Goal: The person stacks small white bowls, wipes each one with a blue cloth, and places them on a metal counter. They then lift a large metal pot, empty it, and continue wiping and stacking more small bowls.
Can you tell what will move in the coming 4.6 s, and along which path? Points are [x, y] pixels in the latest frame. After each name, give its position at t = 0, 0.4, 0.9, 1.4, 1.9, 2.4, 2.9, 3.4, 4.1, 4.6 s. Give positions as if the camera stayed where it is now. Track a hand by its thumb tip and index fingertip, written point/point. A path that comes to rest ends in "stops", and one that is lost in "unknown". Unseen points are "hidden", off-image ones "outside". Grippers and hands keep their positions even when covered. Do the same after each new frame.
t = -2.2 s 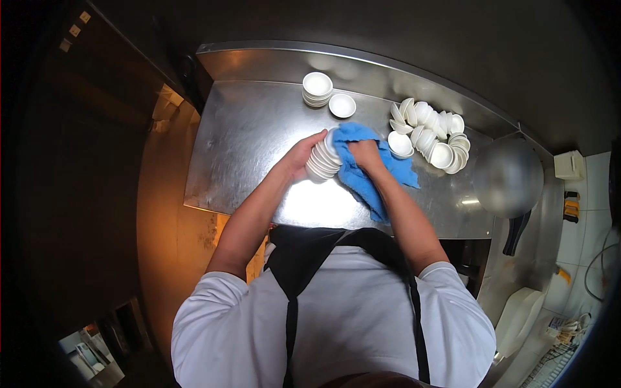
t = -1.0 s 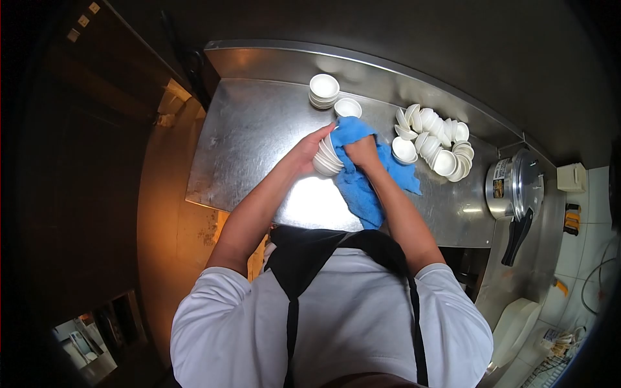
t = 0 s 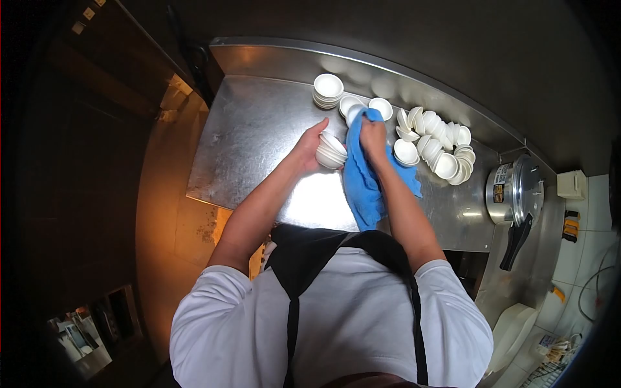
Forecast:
blue cloth: [363, 175] [361, 177] [362, 173] [361, 177] [361, 169] [364, 177] [363, 177] [362, 176] [364, 168] [401, 184]
stack of small white bowls: [331, 151] [327, 155] [334, 150] [332, 146] [329, 145] [333, 145] [330, 145] [337, 146] [357, 102] [357, 102]
left hand: [328, 122]/[346, 135] [328, 118]/[345, 130] [328, 123]/[343, 132] [329, 117]/[338, 125] [316, 116]/[321, 125] [328, 118]/[339, 123] [321, 119]/[337, 127] [330, 119]/[340, 127] [319, 118]/[328, 105] [383, 135]/[373, 131]
right hand: [360, 119]/[359, 118] [339, 137]/[338, 131] [358, 117]/[356, 122] [344, 129]/[349, 122] [356, 116]/[354, 123] [340, 132]/[344, 125] [341, 136]/[342, 133] [353, 121]/[359, 125] [375, 101]/[362, 118] [444, 172]/[425, 157]

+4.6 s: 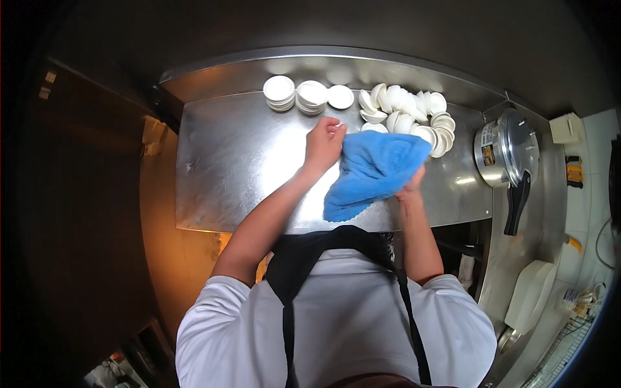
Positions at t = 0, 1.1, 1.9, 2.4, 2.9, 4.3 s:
blue cloth: [374, 172] [393, 175] [397, 176] [395, 174] [389, 174] [346, 179]
stack of small white bowls: [382, 98] [406, 100] [415, 102] [410, 103] [398, 86] [312, 164]
left hand: [343, 125]/[333, 123] [420, 108]/[392, 86] [432, 101]/[409, 92] [412, 108]/[402, 90] [403, 88]/[396, 78] [302, 152]/[315, 143]
right hand: [417, 148]/[394, 137] [431, 152]/[414, 149] [427, 143]/[411, 144] [427, 142]/[410, 143] [428, 147]/[410, 146] [321, 148]/[324, 143]

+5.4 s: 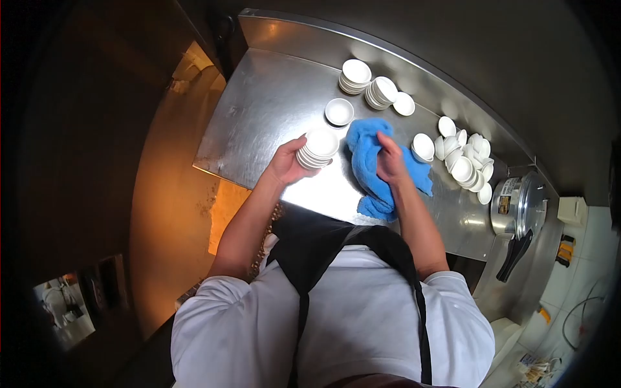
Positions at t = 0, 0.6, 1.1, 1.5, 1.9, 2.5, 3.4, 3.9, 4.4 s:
blue cloth: [372, 167] [385, 160] [368, 165] [366, 161] [369, 158] [358, 163] stops
stack of small white bowls: [317, 149] [340, 146] [332, 152] [334, 152] [314, 150] [320, 151] [318, 140] stops
left hand: [301, 139]/[323, 135] [327, 126]/[350, 133] [332, 134]/[351, 140] [336, 134]/[355, 140] [298, 130]/[325, 133] [320, 122]/[339, 136] [313, 122]/[330, 126] [311, 117]/[329, 127] [317, 117]/[330, 119]
right hand: [375, 134]/[358, 133] [376, 146]/[374, 136] [358, 138]/[356, 130] [355, 143]/[353, 133] [371, 117]/[371, 110] [336, 134]/[336, 125] [337, 124]/[338, 117] [343, 118]/[345, 118] [340, 127]/[341, 118]

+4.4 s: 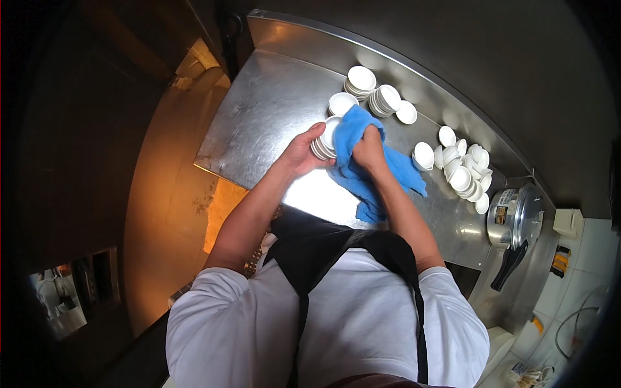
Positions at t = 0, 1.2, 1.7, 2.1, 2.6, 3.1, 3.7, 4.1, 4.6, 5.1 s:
blue cloth: [361, 167] [356, 162] [355, 161] [357, 162] [356, 163] [351, 160] [357, 159] [356, 154] [435, 204] [444, 214]
stack of small white bowls: [325, 142] [326, 145] [317, 137] [323, 141] [323, 142] [322, 144] [342, 102] stops
left hand: [321, 123]/[334, 125] [326, 117]/[341, 126] [312, 112]/[329, 121] [326, 118]/[341, 123] [319, 113]/[336, 123] [318, 115]/[333, 125] [322, 124]/[319, 112] [332, 96]/[330, 91] [371, 130]/[364, 117] [427, 164]/[421, 148]
right hand: [343, 133]/[345, 125] [348, 121]/[349, 116] [332, 135]/[333, 128] [341, 128]/[341, 122] [330, 137]/[333, 127] [353, 117]/[350, 113] [363, 118]/[361, 113] [366, 103]/[358, 106] [490, 216]/[479, 193] [483, 213]/[479, 204]

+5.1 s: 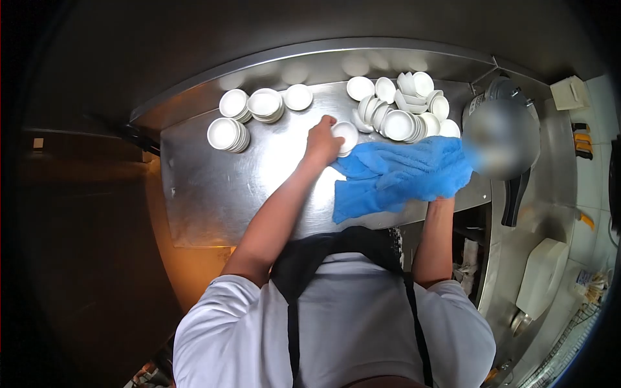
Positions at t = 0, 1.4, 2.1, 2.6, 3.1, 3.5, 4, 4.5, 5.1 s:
blue cloth: [398, 175] [386, 179] [380, 187] [381, 184] [357, 170] [340, 170] [311, 176] stops
stack of small white bowls: [370, 113] [388, 141] [382, 153] [369, 155] [313, 169] [298, 161] [292, 180] [261, 189] [273, 189]
left hand: [343, 137]/[331, 123] [405, 144]/[405, 116] [379, 144]/[373, 137] [365, 135]/[379, 131] [285, 147]/[323, 148] [275, 142]/[302, 144] [271, 160]/[294, 167] [230, 177]/[258, 178] [246, 172]/[269, 178]
right hand: [446, 151]/[437, 141] [410, 150]/[405, 144] [401, 165]/[401, 153] [390, 157]/[388, 148] [353, 133]/[356, 132] [323, 137]/[321, 129] [282, 161]/[283, 152] [280, 152]/[280, 150] [279, 153]/[283, 150]

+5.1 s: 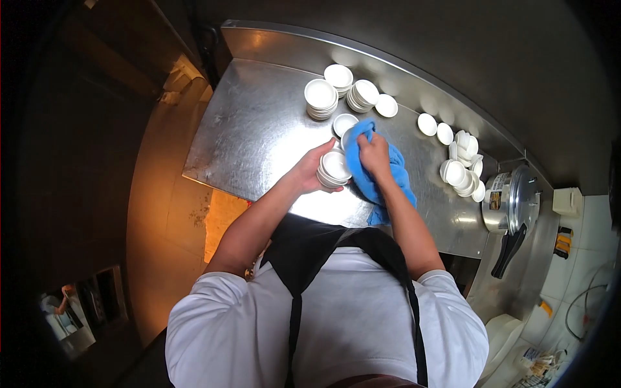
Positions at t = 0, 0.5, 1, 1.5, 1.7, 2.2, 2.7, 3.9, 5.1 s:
blue cloth: [374, 170] [369, 175] [371, 169] [385, 167] [396, 176] [405, 202] [404, 196] [392, 188] [368, 175]
stack of small white bowls: [334, 168] [328, 158] [331, 169] [319, 166] [326, 168] [350, 166] [349, 159] [341, 163] [326, 174]
left hand: [331, 139]/[348, 155] [325, 136]/[342, 139] [331, 147]/[347, 154] [312, 145]/[333, 153] [320, 145]/[341, 156] [356, 149]/[367, 166] [355, 143]/[366, 158] [340, 139]/[357, 153] [331, 146]/[343, 154]
right hand: [356, 140]/[357, 140] [345, 154]/[352, 147] [351, 149]/[351, 138] [384, 142]/[386, 131] [402, 152]/[404, 147] [410, 190]/[422, 184] [412, 189]/[413, 180] [385, 176]/[386, 173] [349, 153]/[348, 146]

